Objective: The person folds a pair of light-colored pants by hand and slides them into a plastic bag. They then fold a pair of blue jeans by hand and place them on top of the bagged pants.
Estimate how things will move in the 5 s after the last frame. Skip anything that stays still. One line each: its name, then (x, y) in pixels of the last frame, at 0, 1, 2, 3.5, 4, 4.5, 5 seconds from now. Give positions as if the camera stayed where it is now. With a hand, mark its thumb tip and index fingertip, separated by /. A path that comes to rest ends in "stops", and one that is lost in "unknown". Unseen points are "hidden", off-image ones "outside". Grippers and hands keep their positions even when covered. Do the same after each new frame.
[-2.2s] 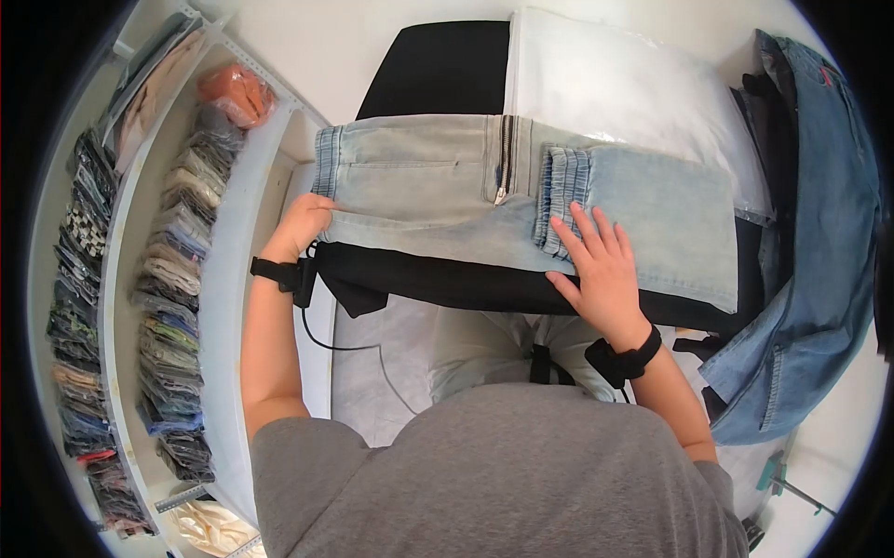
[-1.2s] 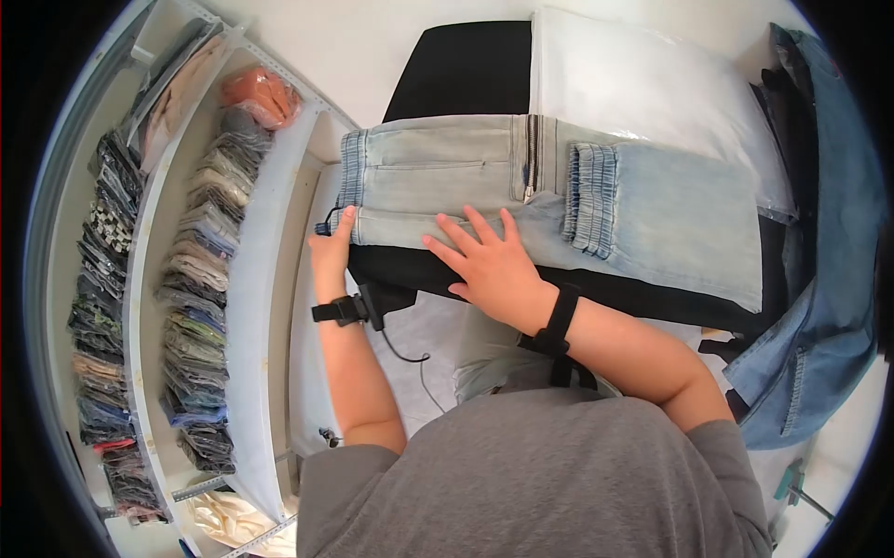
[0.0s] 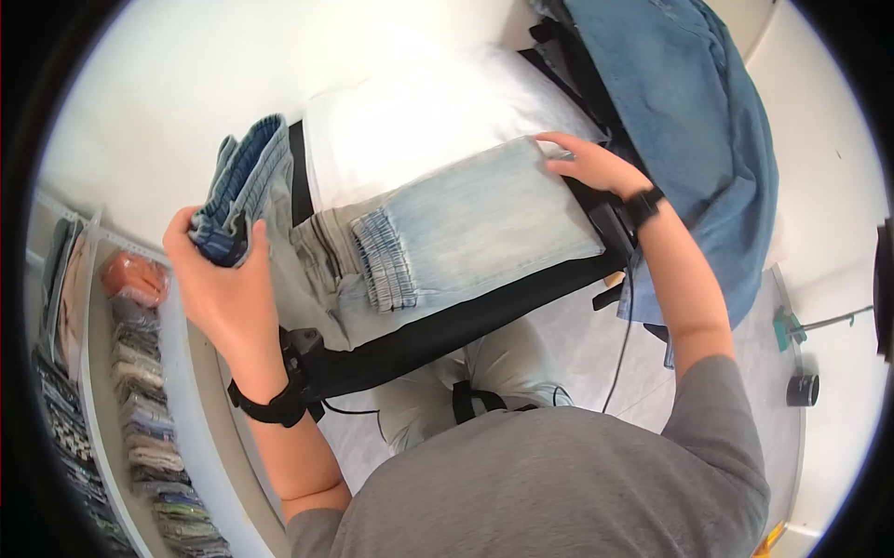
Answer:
light-colored denim pants: (384, 251) (387, 261) (402, 254) (475, 217) (458, 223) (468, 230) (403, 279)
left hand: (252, 225)/(199, 209) (242, 223)/(181, 223) (479, 288)/(498, 249) (414, 291)/(415, 248) (435, 271)/(436, 229) (395, 253)/(365, 247) (300, 313)/(298, 292)
right hand: (550, 165)/(537, 140) (579, 257)/(538, 225) (466, 212)/(460, 231) (580, 205)/(565, 192) (525, 225)/(520, 192) (550, 204)/(567, 209) (515, 249)/(506, 231)

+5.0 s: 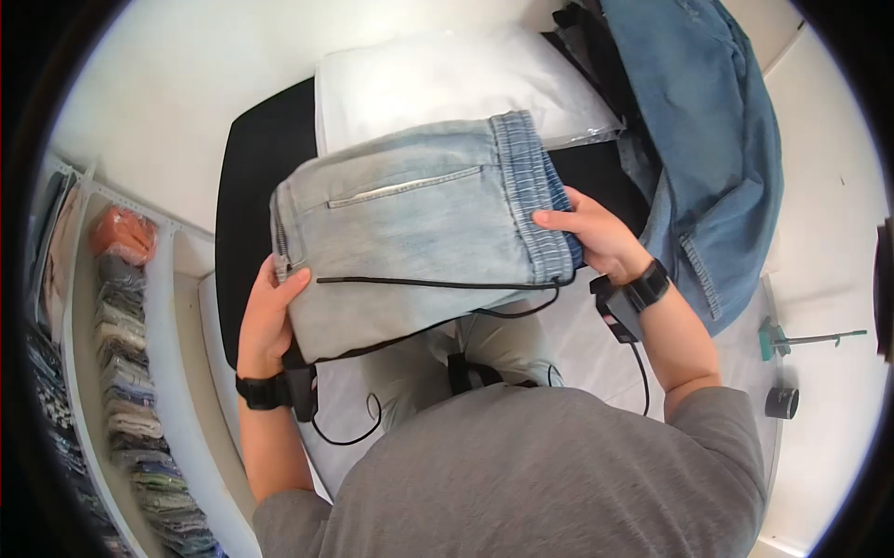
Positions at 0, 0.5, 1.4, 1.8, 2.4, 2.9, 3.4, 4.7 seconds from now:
light-colored denim pants: (419, 234) (415, 248) (418, 241) (464, 224) (480, 205) (486, 207) (454, 231) (464, 207)
left hand: (304, 263)/(301, 243) (309, 283)/(311, 279) (329, 300)/(329, 261) (453, 354)/(442, 226) (519, 300)/(533, 217) (532, 308)/(547, 223) (506, 362)/(538, 288) (415, 217)/(406, 182)
right hand: (537, 214)/(526, 198) (516, 223)/(513, 223) (428, 293)/(413, 254) (443, 296)/(429, 255) (510, 262)/(498, 224) (513, 186)/(513, 192) (487, 222)/(480, 196) (563, 224)/(499, 219)

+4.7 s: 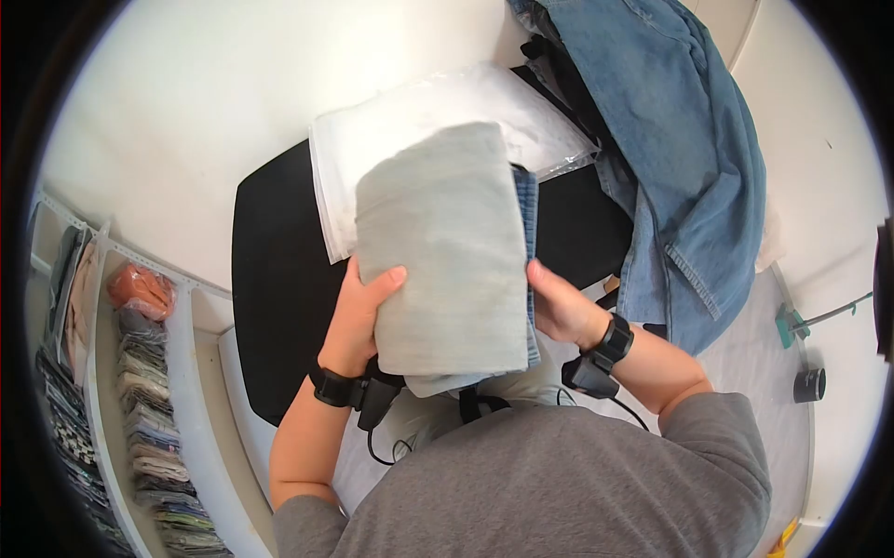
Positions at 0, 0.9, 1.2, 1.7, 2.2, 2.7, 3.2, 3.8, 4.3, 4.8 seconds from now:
light-colored denim pants: (444, 254) (525, 254) (555, 231) (576, 244) (670, 257) (658, 256) (657, 245) (671, 252) (632, 266) (556, 291)
clear plastic bag: (440, 112) (440, 112) (414, 141) (436, 156) (458, 204) (462, 197) (449, 202) (433, 251) (436, 264) (421, 305)
left hand: (400, 268)/(394, 237) (365, 223)/(361, 216) (337, 223)/(326, 212) (426, 289)/(430, 291) (341, 209)/(342, 197) (338, 206)/(342, 195) (336, 286)/(322, 269) (397, 331)/(399, 326) (397, 330)/(400, 324) (392, 292)/(419, 258)
right hand: (530, 257)/(480, 260) (571, 270)/(539, 268) (599, 249)/(564, 245) (615, 270)/(576, 259) (699, 307)/(675, 280) (690, 302)/(665, 275) (688, 291)/(660, 268) (702, 298)/(682, 283) (676, 303)/(641, 283) (607, 309)/(587, 276)

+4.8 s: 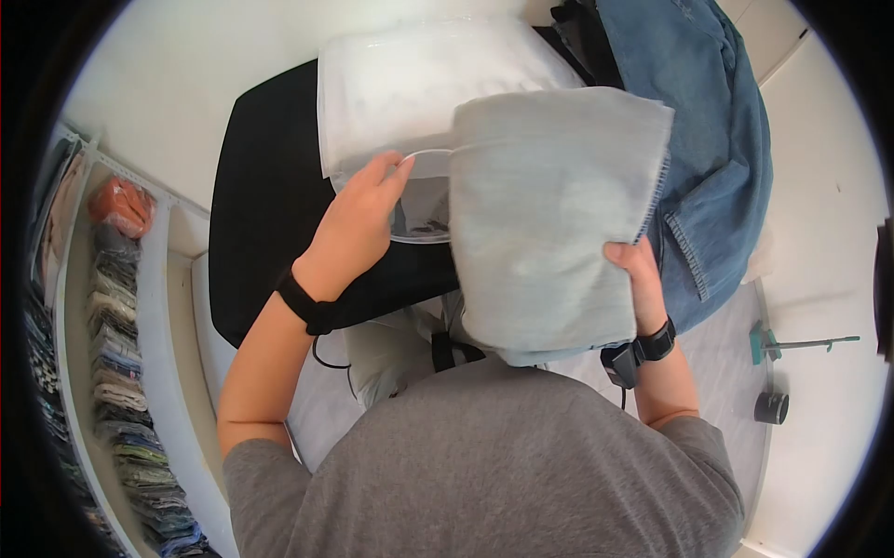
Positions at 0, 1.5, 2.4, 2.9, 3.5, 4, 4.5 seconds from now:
light-colored denim pants: (555, 223) (495, 93) (479, 106) (492, 135) (485, 118) (423, 102) (426, 113)
clear plastic bag: (426, 153) (503, 98) (499, 154) (485, 175) (426, 145) (409, 141) (469, 132)
left hand: (380, 198)/(415, 165) (527, 254)/(582, 219) (350, 224)/(362, 169) (348, 127)/(353, 118) (514, 218)/(557, 153) (594, 135)/(611, 129) (595, 241)/(643, 212)
right hand: (608, 248)/(588, 216) (539, 77)/(531, 93) (511, 101)/(520, 109) (529, 125)/(533, 127) (515, 119)/(532, 131) (463, 136)/(485, 107) (442, 87)/(471, 97)

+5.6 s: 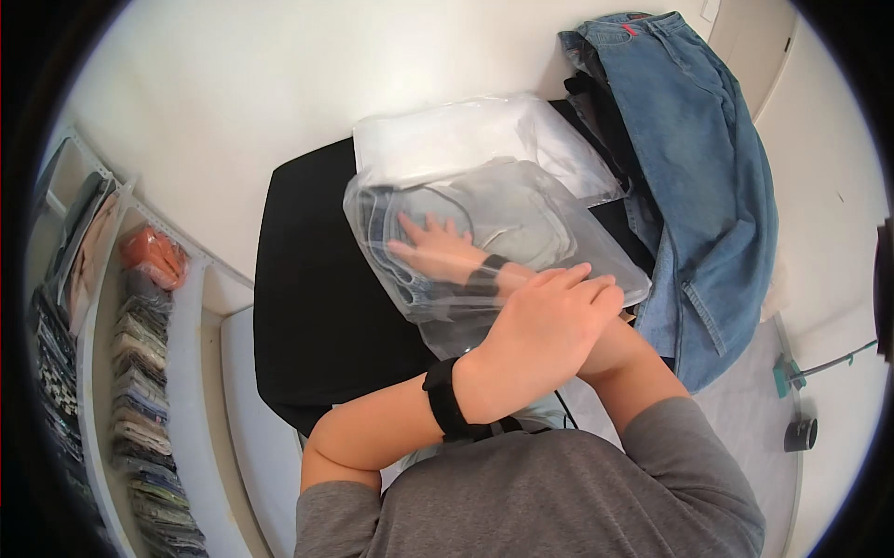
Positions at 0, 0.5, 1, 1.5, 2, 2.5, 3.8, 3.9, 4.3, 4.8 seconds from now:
light-colored denim pants: (464, 234) (461, 244) (462, 241) (481, 199) (497, 203) (484, 202) (474, 182) (477, 195) stops
clear plastic bag: (489, 251) (492, 280) (488, 284) (505, 256) (524, 274) (516, 276) (501, 261) (500, 265) (502, 275) (510, 283)
left hand: (587, 319)/(609, 289) (506, 376)/(494, 335) (443, 383)/(453, 388) (466, 395)/(451, 413) (480, 371)/(474, 390) (479, 386)/(475, 401) (422, 345)/(421, 360) (425, 363)/(425, 379) (437, 405)/(434, 418) (415, 423)/(410, 425)
right hand: (390, 247)/(402, 214) (542, 271)/(552, 264) (515, 233)/(496, 229) (530, 198)/(513, 193) (545, 199)/(528, 202) (506, 209)/(484, 210) (446, 222)/(437, 225) (448, 263)/(444, 254) (620, 363)/(604, 359) (635, 319)/(637, 327)

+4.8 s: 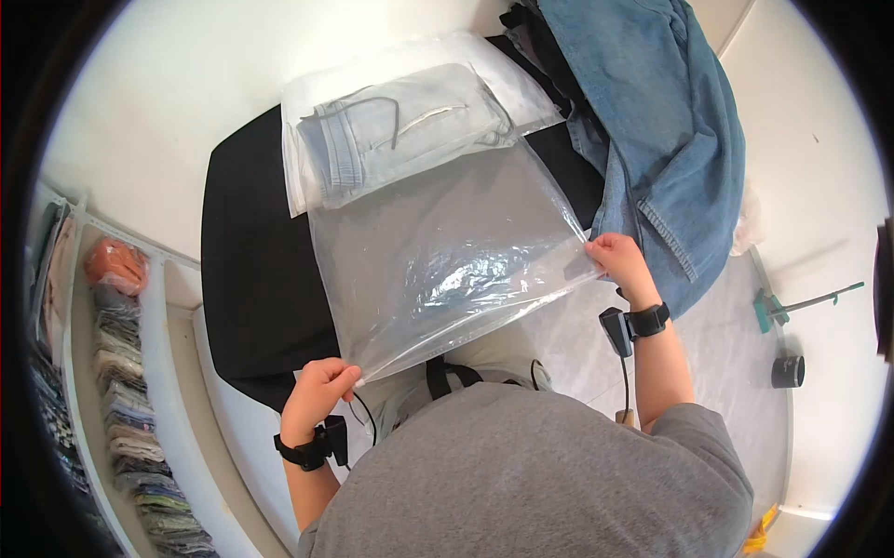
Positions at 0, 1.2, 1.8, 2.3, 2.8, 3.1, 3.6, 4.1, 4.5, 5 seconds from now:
light-colored denim pants: (405, 133) (405, 133) (405, 133) (405, 133) (405, 133) (405, 133) (405, 133) (405, 133) (401, 141) (371, 34)
clear plastic bag: (440, 216) (449, 213) (443, 230) (427, 225) (423, 226) (429, 219) (436, 206) (429, 219) (420, 200) (367, 21)
left hand: (356, 377)/(354, 381) (361, 234)/(367, 196) (329, 342)/(327, 352) (366, 357)/(370, 367) (333, 379)/(332, 401) (303, 367)/(289, 326) (314, 298)/(326, 268) (325, 274)/(344, 235) (320, 230)/(333, 224) (209, 12)/(237, 25)
right hand: (587, 245)/(592, 253) (564, 171)/(557, 166) (600, 259)/(601, 266) (449, 332)/(440, 326) (447, 338)/(422, 328) (578, 264)/(584, 236) (596, 233)/(598, 197) (517, 195)/(497, 173) (520, 170)/(504, 163) outside

